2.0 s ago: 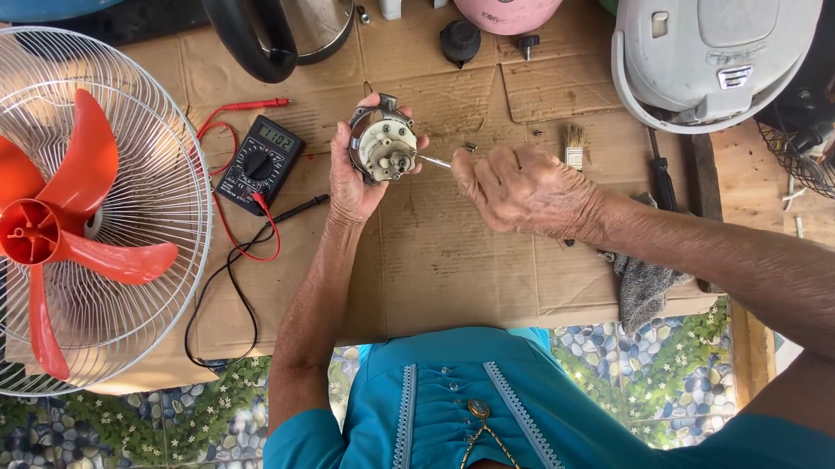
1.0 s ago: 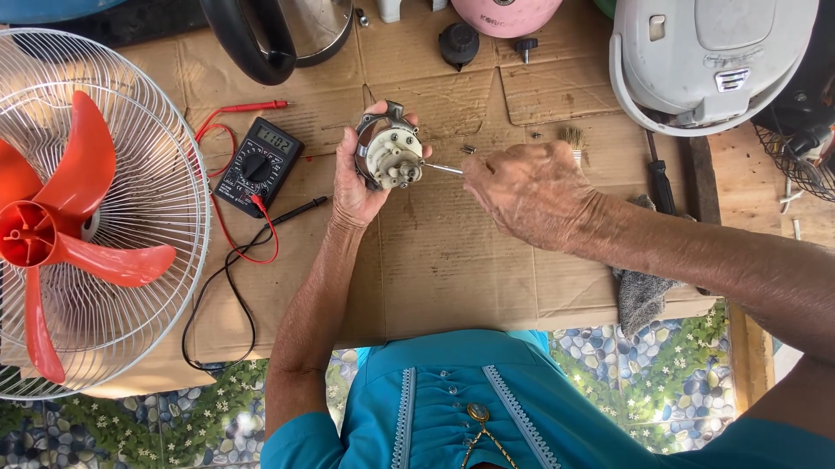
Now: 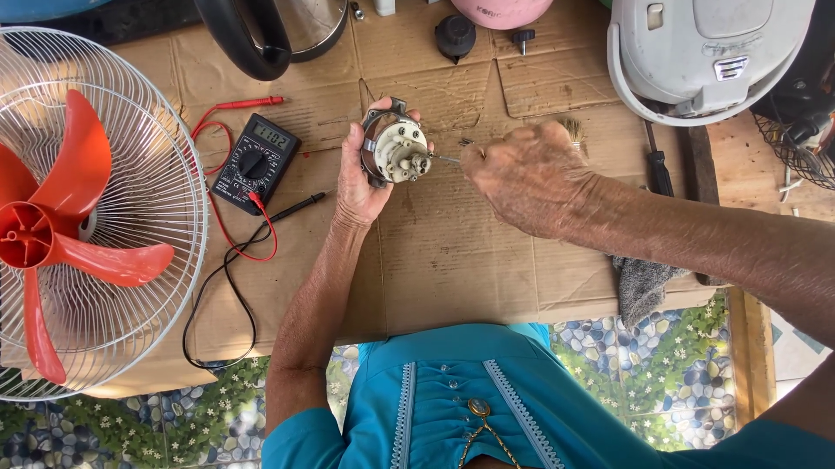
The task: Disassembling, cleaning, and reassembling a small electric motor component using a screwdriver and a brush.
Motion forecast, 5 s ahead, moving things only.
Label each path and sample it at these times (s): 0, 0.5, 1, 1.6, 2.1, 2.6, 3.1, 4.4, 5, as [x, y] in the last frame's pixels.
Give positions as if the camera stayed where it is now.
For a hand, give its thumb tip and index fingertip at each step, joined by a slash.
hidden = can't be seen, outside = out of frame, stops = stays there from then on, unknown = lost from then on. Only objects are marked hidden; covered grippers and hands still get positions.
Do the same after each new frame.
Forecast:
small screwdriver with silver shaft: [459, 162] [451, 159] [479, 171] [467, 165] [453, 155] [481, 159] [484, 166] [481, 155] [466, 159]
right hand: [498, 179]/[497, 169] [471, 186]/[495, 174] [485, 182]/[502, 191] [500, 188]/[491, 170] [488, 178]/[504, 168] [480, 168]/[511, 170] [504, 182]/[518, 184] [492, 154]/[502, 174] [484, 164]/[495, 162]

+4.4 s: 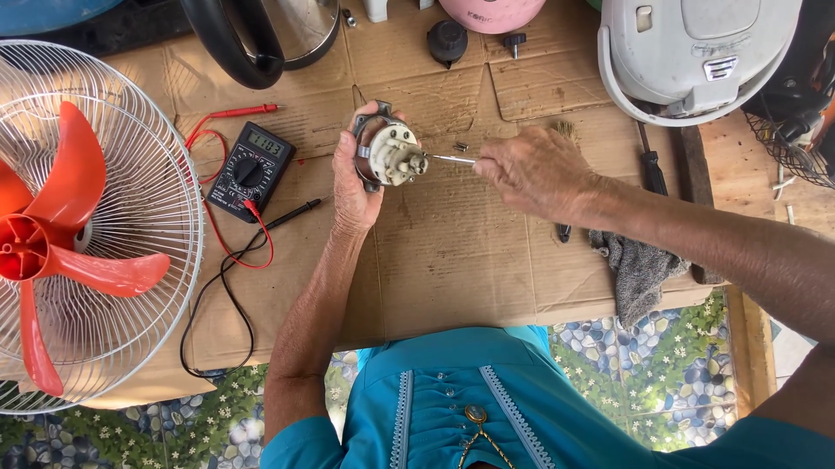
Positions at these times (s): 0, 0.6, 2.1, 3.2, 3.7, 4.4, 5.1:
metal motor housing with white plastic gearbox: [390, 150] [387, 152] [397, 153] stops
small screwdriver with silver shaft: [475, 162] [461, 166] [462, 167] [489, 173] [473, 163] [476, 162] [496, 161]
left hand: [344, 131]/[376, 104] [341, 130]/[381, 104] [353, 135]/[386, 108] [366, 137]/[392, 109] [355, 134]/[386, 108] stops
right hand: [486, 160]/[497, 180] [478, 171]/[489, 168] [490, 172]/[487, 162] [493, 168]/[493, 194] [489, 170]/[484, 153] [491, 156]/[494, 154] [494, 165]/[509, 165]

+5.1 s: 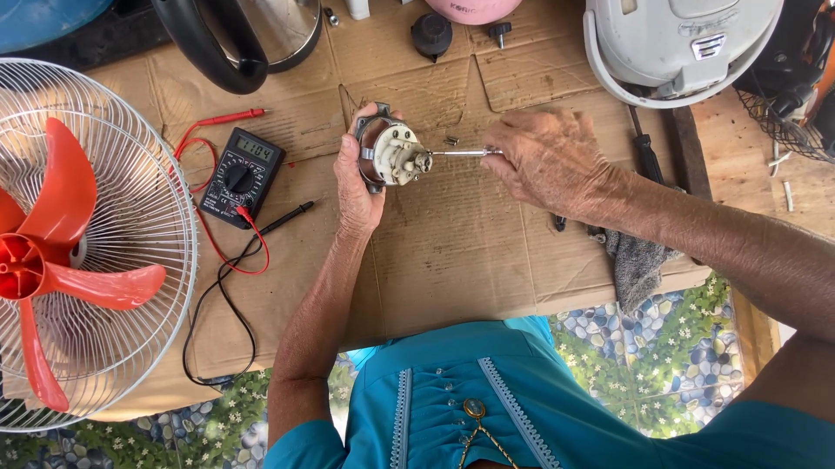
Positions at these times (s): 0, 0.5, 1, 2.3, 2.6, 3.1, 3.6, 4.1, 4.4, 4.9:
small screwdriver with silver shaft: [487, 152] [480, 153] [468, 150] [465, 146] [466, 149] [441, 135] [430, 140] [455, 124] [468, 128] [474, 116]
left hand: [346, 135]/[374, 106] [344, 137]/[373, 107] [332, 134]/[363, 104] stops
right hand: [485, 156]/[500, 155] [492, 150]/[511, 156] [475, 159]/[488, 155] [467, 159]/[487, 154] [481, 157]/[481, 146] [423, 156]/[432, 136] [411, 157]/[415, 137] [449, 131]/[446, 125] [469, 135]/[469, 127] [462, 127]/[466, 117]

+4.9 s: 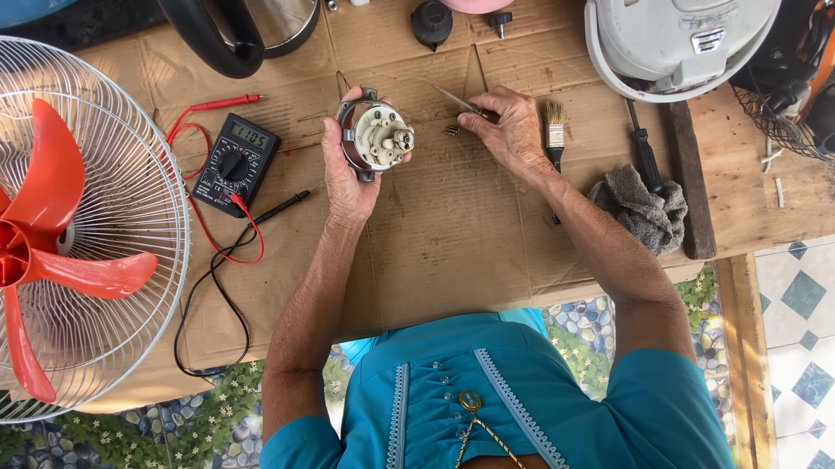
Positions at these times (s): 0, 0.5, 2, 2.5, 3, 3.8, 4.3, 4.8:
metal motor housing with white plastic gearbox: [376, 135] [372, 132] [389, 141] [374, 122] [364, 61] [349, 66] [358, 67] [362, 66]
small screwdriver with silver shaft: [472, 108] [469, 136] [453, 179] [492, 158] [526, 133] [499, 129] stops
left hand: [325, 118]/[359, 89] [320, 120]/[349, 85] [340, 127]/[366, 92] [318, 109]/[357, 71] [279, 42]/outside [260, 52]/outside [283, 69]/outside [290, 56]/outside
right hand: [460, 119]/[464, 109] [478, 154]/[463, 128] [464, 184]/[457, 175] [490, 173]/[497, 151] [525, 146]/[538, 122] [503, 131]/[513, 120] [498, 133]/[502, 122] [496, 132]/[501, 126]

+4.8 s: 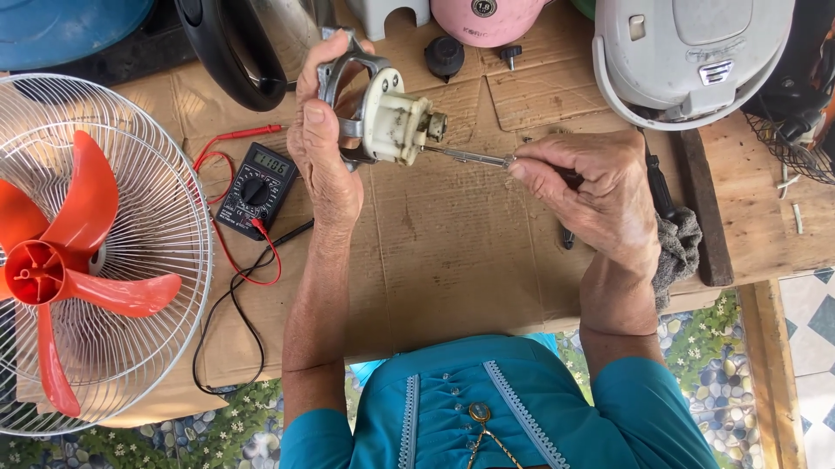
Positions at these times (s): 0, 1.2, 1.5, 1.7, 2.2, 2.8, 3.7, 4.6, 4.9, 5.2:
metal motor housing with white plastic gearbox: [381, 109] [399, 111] [395, 110] [398, 114] [413, 114] [405, 110] [416, 111] [402, 114] [392, 107] [405, 113]
small screwdriver with silver shaft: [509, 162] [517, 168] [505, 174] [501, 174] [521, 150] [500, 155] [521, 160] [527, 150] [516, 139] [490, 137]
left hand: [316, 104]/[342, 44] [333, 88]/[367, 44] [330, 76]/[376, 44] [334, 73]/[378, 49] [358, 87]/[388, 53] [344, 82]/[378, 51] [355, 96]/[382, 50] [342, 110]/[365, 50] [326, 99]/[351, 45] [347, 79]/[386, 55]
right hand: [508, 167]/[512, 161] [513, 180]/[541, 178] [499, 188]/[509, 148] [497, 177]/[524, 160] [518, 154]/[540, 140] [538, 133]/[534, 145] [529, 176]/[511, 169] [532, 160]/[541, 154] [528, 144]/[553, 151] [557, 139]/[531, 136]

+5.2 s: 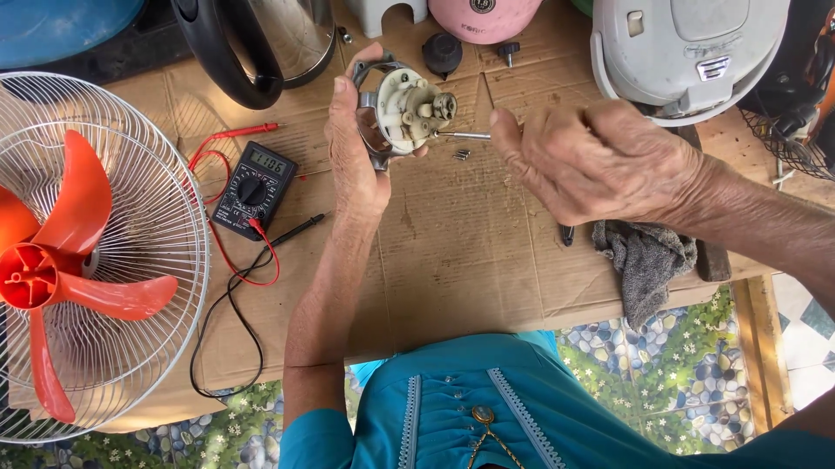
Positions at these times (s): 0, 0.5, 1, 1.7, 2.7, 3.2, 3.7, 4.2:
small screwdriver with silver shaft: [488, 135] [524, 144] [495, 144] [517, 156] [521, 153] [535, 159] [547, 144] [530, 155]
left hand: [343, 77]/[382, 53] [322, 116]/[339, 47] [323, 88]/[356, 45] [330, 121]/[350, 49] [347, 85]/[392, 51] [333, 127]/[350, 49] [347, 104]/[372, 49] [355, 102]/[376, 53]
right hand: [556, 137]/[530, 134] [533, 159]/[522, 133] [558, 143]/[500, 116] [528, 155]/[519, 139] [586, 129]/[542, 123] [537, 173]/[542, 175] [555, 138]/[559, 119] [558, 137]/[549, 140]

